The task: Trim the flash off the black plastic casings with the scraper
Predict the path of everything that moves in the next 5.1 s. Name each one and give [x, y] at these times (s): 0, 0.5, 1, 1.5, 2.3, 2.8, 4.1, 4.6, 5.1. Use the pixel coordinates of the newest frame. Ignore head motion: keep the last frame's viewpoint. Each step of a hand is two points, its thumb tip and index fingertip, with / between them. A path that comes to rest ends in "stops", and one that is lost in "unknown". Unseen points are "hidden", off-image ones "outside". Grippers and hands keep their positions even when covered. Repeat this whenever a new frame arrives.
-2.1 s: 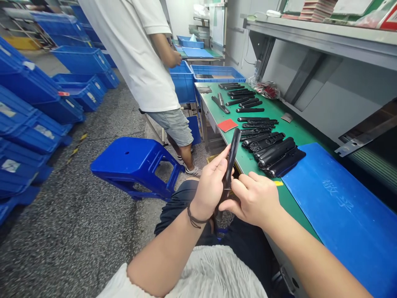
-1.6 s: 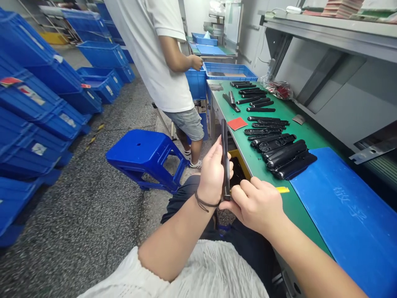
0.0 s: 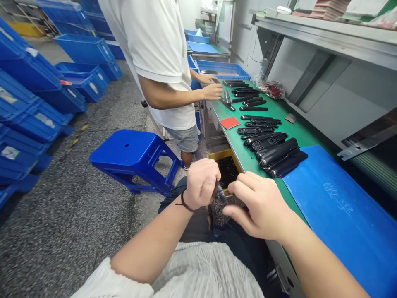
black plastic casing: [218, 191] [223, 194] [227, 201] [233, 192] [223, 191] [211, 171] [205, 167] [201, 180] [201, 178]
yellow-handled scraper: [239, 195] [259, 185] [254, 184] [270, 181] [255, 187] [244, 193] [236, 188] [246, 180] [256, 173]
left hand: [220, 176]/[217, 189] [222, 175]/[220, 190] [226, 174]/[233, 190] [233, 182]/[232, 202] [221, 152]/[225, 177] [201, 131]/[212, 154] [179, 144]/[194, 151] [214, 174]/[210, 180] [189, 166]/[190, 180]
right hand: [223, 203]/[235, 199] [217, 205]/[238, 202] [239, 181]/[244, 191] [232, 192]/[250, 189] [216, 203]/[233, 193] [202, 222]/[227, 206] [225, 187]/[224, 186] unknown

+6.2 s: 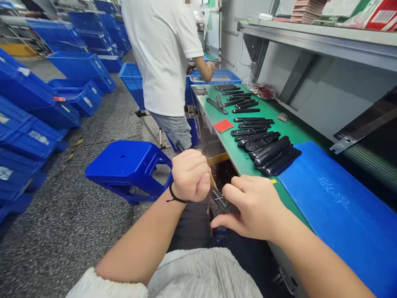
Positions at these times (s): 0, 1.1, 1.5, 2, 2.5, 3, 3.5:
black plastic casing: [211, 194] [218, 184] [222, 187] [224, 185] [221, 198] [233, 201] [231, 203]
yellow-handled scraper: [249, 189] [241, 181] [258, 180] [269, 178] [269, 161] [275, 166] [279, 164]
left hand: [210, 173]/[207, 180] [211, 168]/[202, 184] [215, 172]/[207, 188] [225, 173]/[220, 194] [227, 177]/[224, 197] [241, 174]/[236, 202] [235, 175]/[236, 204]
right hand: [209, 221]/[234, 203] [222, 199]/[238, 186] [221, 194]/[244, 192] [224, 189]/[247, 191] [252, 163]/[253, 165] [246, 176]/[260, 175] [242, 175]/[262, 182]

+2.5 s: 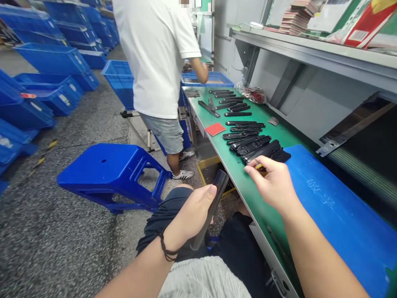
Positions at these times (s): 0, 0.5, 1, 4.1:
black plastic casing: [211, 207] [224, 210] [222, 212] [191, 169]
yellow-handled scraper: [259, 167] [265, 172] [269, 170] [253, 182]
left hand: [217, 184]/[214, 205] [232, 180]/[227, 210] [225, 182]/[227, 212] unknown
right hand: [243, 169]/[244, 171] [236, 184]/[251, 182] [232, 183]/[253, 189] [225, 178]/[233, 190]

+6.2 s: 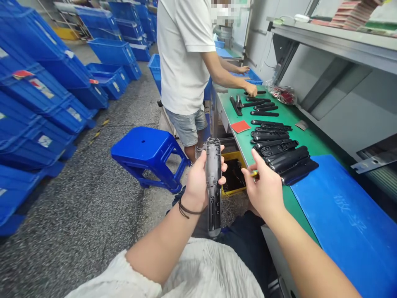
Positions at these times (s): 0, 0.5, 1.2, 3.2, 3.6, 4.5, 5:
black plastic casing: [213, 187] [219, 173] [208, 171] hidden [228, 186] [212, 167] [203, 164]
yellow-handled scraper: [254, 173] [240, 190] [250, 177] [269, 180] [257, 186] [250, 195] [261, 187]
left hand: [206, 150]/[224, 146] [207, 154]/[220, 150] [193, 141]/[208, 138] unknown
right hand: [246, 172]/[244, 160] [223, 190]/[225, 198] [246, 178]/[240, 172] [232, 192]/[250, 186] [219, 203]/[237, 191] [209, 211]/[228, 206] [248, 181]/[237, 165]

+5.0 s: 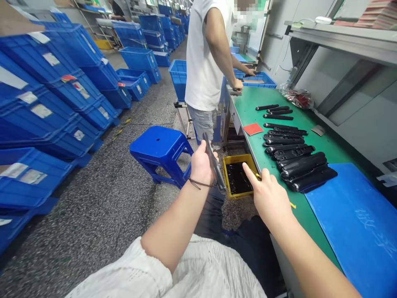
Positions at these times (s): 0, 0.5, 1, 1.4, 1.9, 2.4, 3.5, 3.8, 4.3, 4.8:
black plastic casing: [214, 163] [230, 161] [237, 177] [237, 182] [245, 190] [250, 184] [244, 196] [246, 188] [251, 197] [244, 206]
yellow-handled scraper: [273, 190] [257, 184] [267, 197] [260, 188] [275, 192] [287, 187] [273, 199] [279, 187] [283, 190] [290, 188]
left hand: [204, 139]/[210, 142] [216, 141]/[209, 137] [233, 166]/[231, 179] [236, 165]/[235, 185] [246, 173]/[242, 191] [246, 174]/[251, 187] [245, 200]/[239, 194] [245, 189]/[239, 197] [251, 197]/[244, 204] [252, 184]/[248, 204]
right hand: [259, 184]/[248, 166] [246, 184]/[246, 190] [255, 185]/[256, 191] [242, 193]/[250, 187] [241, 202]/[254, 196] [255, 184]/[265, 196] [248, 202]/[262, 210] [251, 198]/[263, 193] [248, 205]/[266, 202] [251, 195]/[266, 199]

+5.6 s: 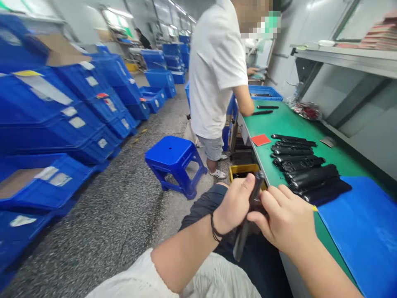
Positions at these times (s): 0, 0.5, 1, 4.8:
black plastic casing: [248, 215] [249, 201] [244, 195] hidden
yellow-handled scraper: [288, 207] [280, 203] [276, 205] hidden
left hand: [251, 171]/[253, 198] [241, 155]/[248, 184] [240, 150]/[244, 176] [330, 228]/[349, 222]
right hand: [247, 214]/[262, 209] [242, 213]/[256, 206] [238, 216]/[253, 210] unknown

